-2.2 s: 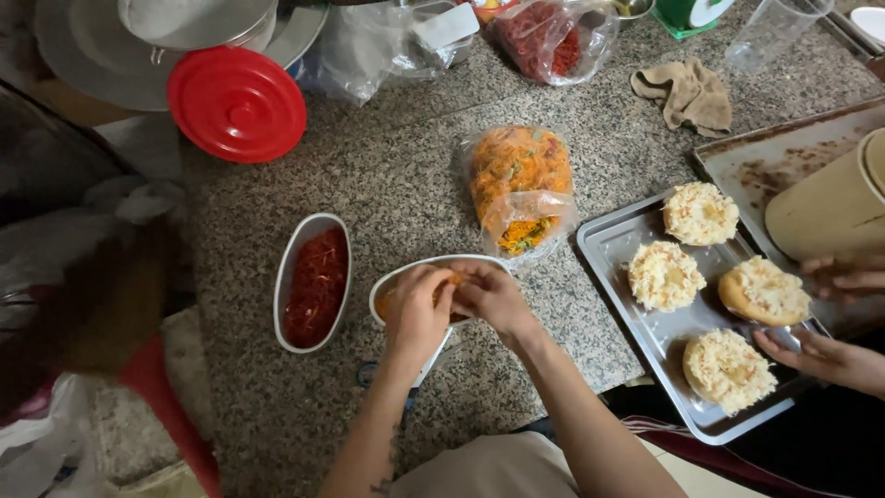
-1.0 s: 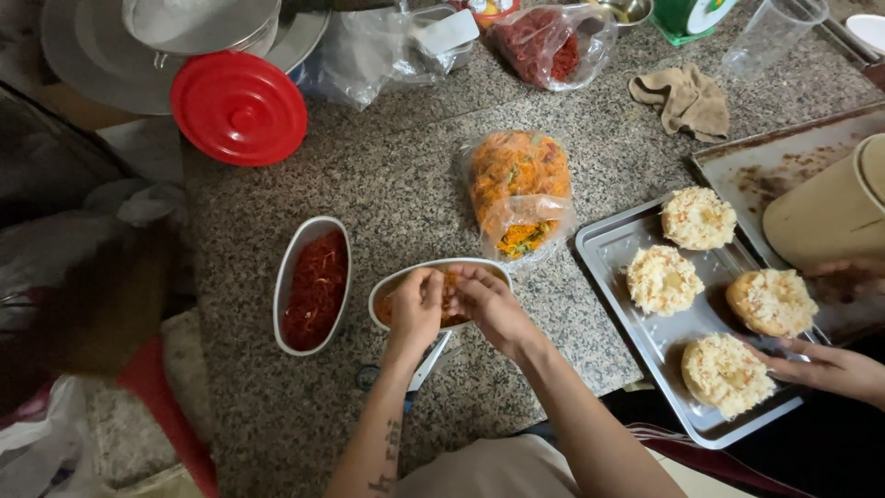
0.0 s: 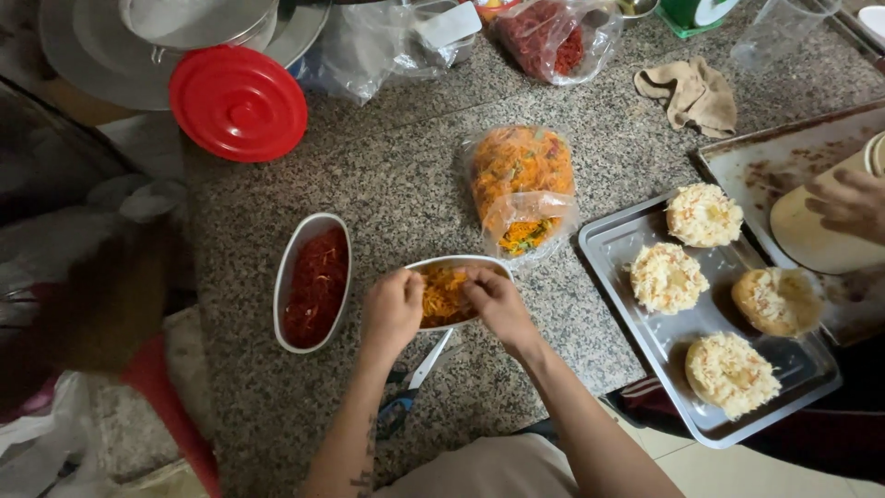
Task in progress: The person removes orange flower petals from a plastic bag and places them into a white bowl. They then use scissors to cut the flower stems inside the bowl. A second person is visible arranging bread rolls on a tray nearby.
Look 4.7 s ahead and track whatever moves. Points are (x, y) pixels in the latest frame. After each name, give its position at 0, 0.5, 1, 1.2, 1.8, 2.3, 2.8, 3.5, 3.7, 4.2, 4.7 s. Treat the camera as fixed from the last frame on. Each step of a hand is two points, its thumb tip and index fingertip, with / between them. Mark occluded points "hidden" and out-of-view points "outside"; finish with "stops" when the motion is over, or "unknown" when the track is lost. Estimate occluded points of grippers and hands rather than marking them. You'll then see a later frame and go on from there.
left hand: (416, 277)/(419, 292) (443, 283)/(446, 280) (452, 291)/(442, 295) (426, 286)/(419, 292) (450, 287)/(444, 286) (432, 281)/(428, 288) (452, 288)/(446, 285) (439, 283)/(439, 288) (436, 283)/(434, 287) (441, 297)/(431, 291) (430, 275)/(434, 280)
right hand: (465, 284)/(456, 284) (458, 282)/(455, 287) (449, 293)/(442, 281) (465, 286)/(461, 283) (460, 283)/(454, 280) (476, 272)/(468, 273) (454, 288)/(454, 282) (457, 294)/(453, 293) (457, 286)/(450, 292) (466, 287)/(462, 280) (458, 297)/(450, 281)

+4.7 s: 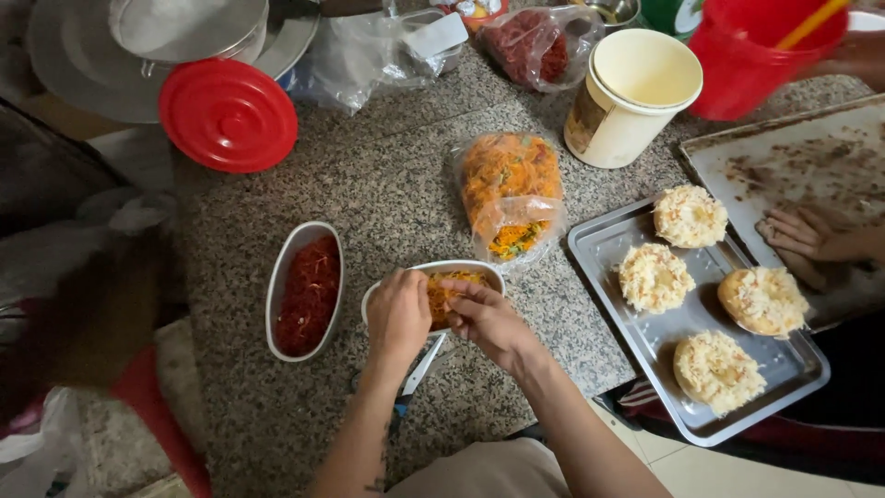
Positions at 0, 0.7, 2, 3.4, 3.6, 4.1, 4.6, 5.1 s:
left hand: (421, 280)/(425, 285) (442, 294)/(441, 294) (445, 292)/(443, 292) (448, 297)/(447, 294) (424, 283)/(424, 288) (434, 296)/(429, 292) (436, 297)/(435, 300) (406, 297)/(408, 306)
right hand: (450, 300)/(441, 285) (453, 282)/(450, 290) (442, 287)/(446, 298) (459, 283)/(446, 266) (454, 276)/(451, 275) (454, 286)/(446, 278) (438, 293)/(439, 290) (470, 273)/(461, 276)

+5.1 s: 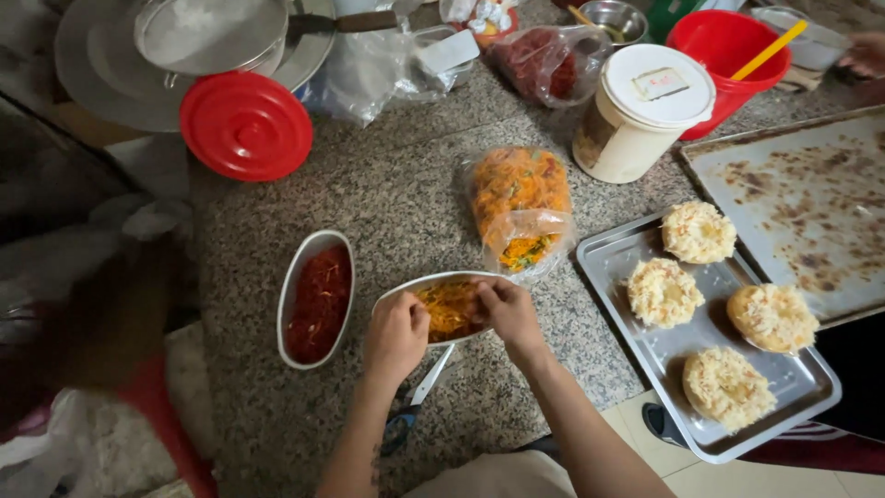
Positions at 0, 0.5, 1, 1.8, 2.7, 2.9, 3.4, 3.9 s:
left hand: (416, 306)/(417, 315) (439, 294)/(438, 301) (452, 298)/(452, 300) (422, 300)/(423, 310) (446, 306)/(444, 311) (448, 310)/(448, 312) (447, 300)/(444, 301) (430, 294)/(430, 297)
right hand: (479, 284)/(470, 287) (470, 294)/(465, 296) (461, 284)/(450, 299) (469, 297)/(464, 309) (455, 300)/(453, 304) (453, 300)/(450, 306) (450, 302)/(449, 311) (449, 310)/(448, 305)

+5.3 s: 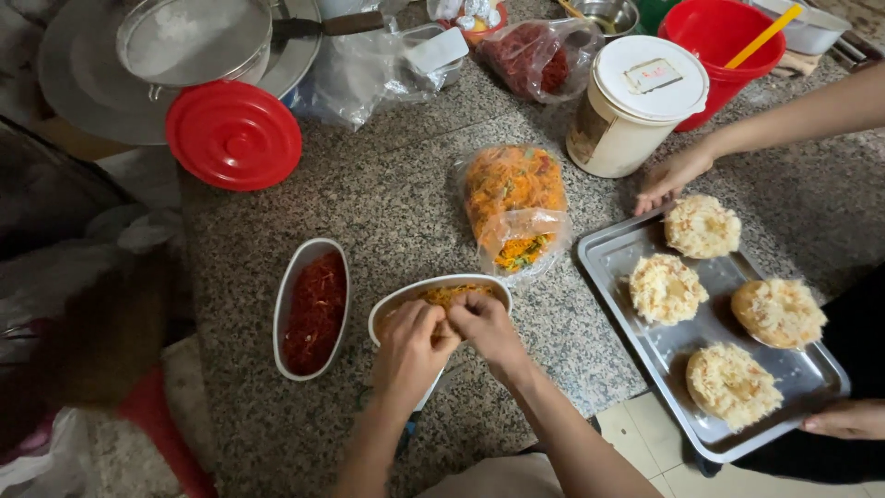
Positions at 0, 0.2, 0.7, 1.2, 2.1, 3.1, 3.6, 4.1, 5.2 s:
clear plastic bag of orange shreds: (514, 210) (514, 210) (514, 210) (514, 210) (514, 210) (515, 195) (517, 195) (525, 195) (523, 217)
bunch of orange shreds: (448, 302) (445, 313) (440, 315) (444, 311) (436, 319) stops
left hand: (441, 324)/(441, 330) (416, 316)/(414, 318) (407, 320)/(402, 326) (417, 314)/(413, 319) (525, 278)/(522, 252) (557, 197)/(547, 192) (560, 182)/(543, 194) (533, 223)/(531, 238) (392, 452)/(392, 408)
right hand: (444, 311)/(438, 315) (467, 296)/(465, 296) (473, 307)/(474, 303) (465, 306)/(467, 304) (586, 201)/(575, 194) (546, 193)/(543, 184) (548, 187)/(547, 187) (547, 181)/(543, 184) (494, 320)/(509, 341)

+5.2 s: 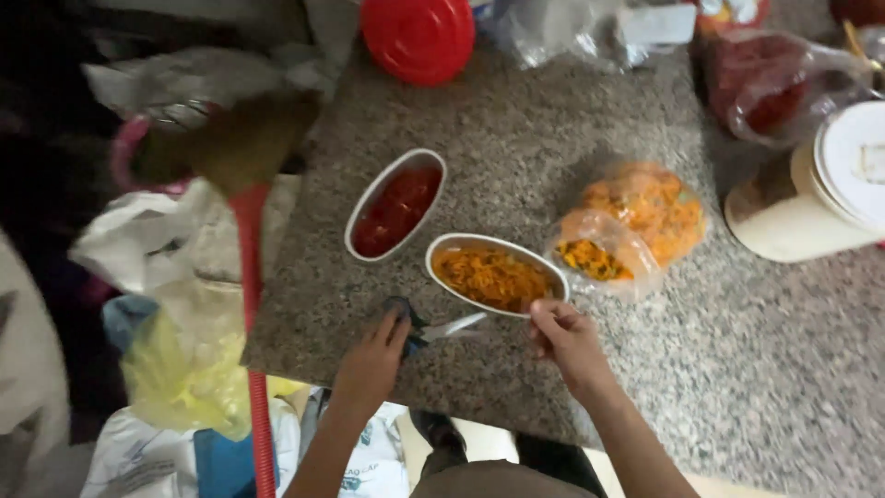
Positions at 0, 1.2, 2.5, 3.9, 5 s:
scissors with black and blue handles: (422, 333) (449, 358) (494, 323) stops
left hand: (388, 355)/(407, 322) (486, 373)/(452, 360) (511, 352)/(492, 370) (506, 344)/(500, 354) (513, 349)/(499, 353)
right hand: (535, 304)/(538, 330) (510, 296)/(505, 305) (509, 294)/(504, 298) (513, 285)/(515, 289) (517, 291)/(518, 288)

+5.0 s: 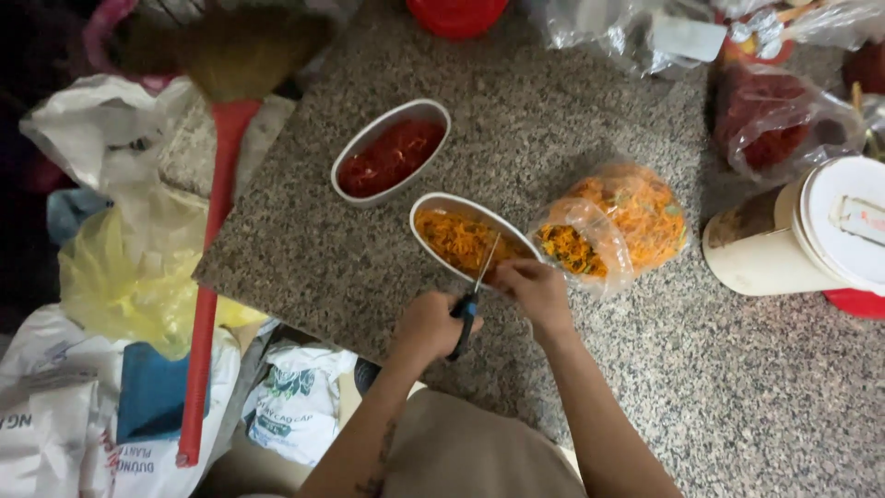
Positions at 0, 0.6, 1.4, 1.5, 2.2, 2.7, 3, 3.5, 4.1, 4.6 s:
left hand: (480, 322)/(465, 324) (483, 316)/(468, 327) (483, 314)/(474, 325) (481, 312)/(476, 312) (484, 324)/(472, 326) (488, 320)/(478, 314) (489, 320)/(484, 310) (479, 317)/(474, 308) (486, 322)/(470, 314) (496, 323)/(484, 332)

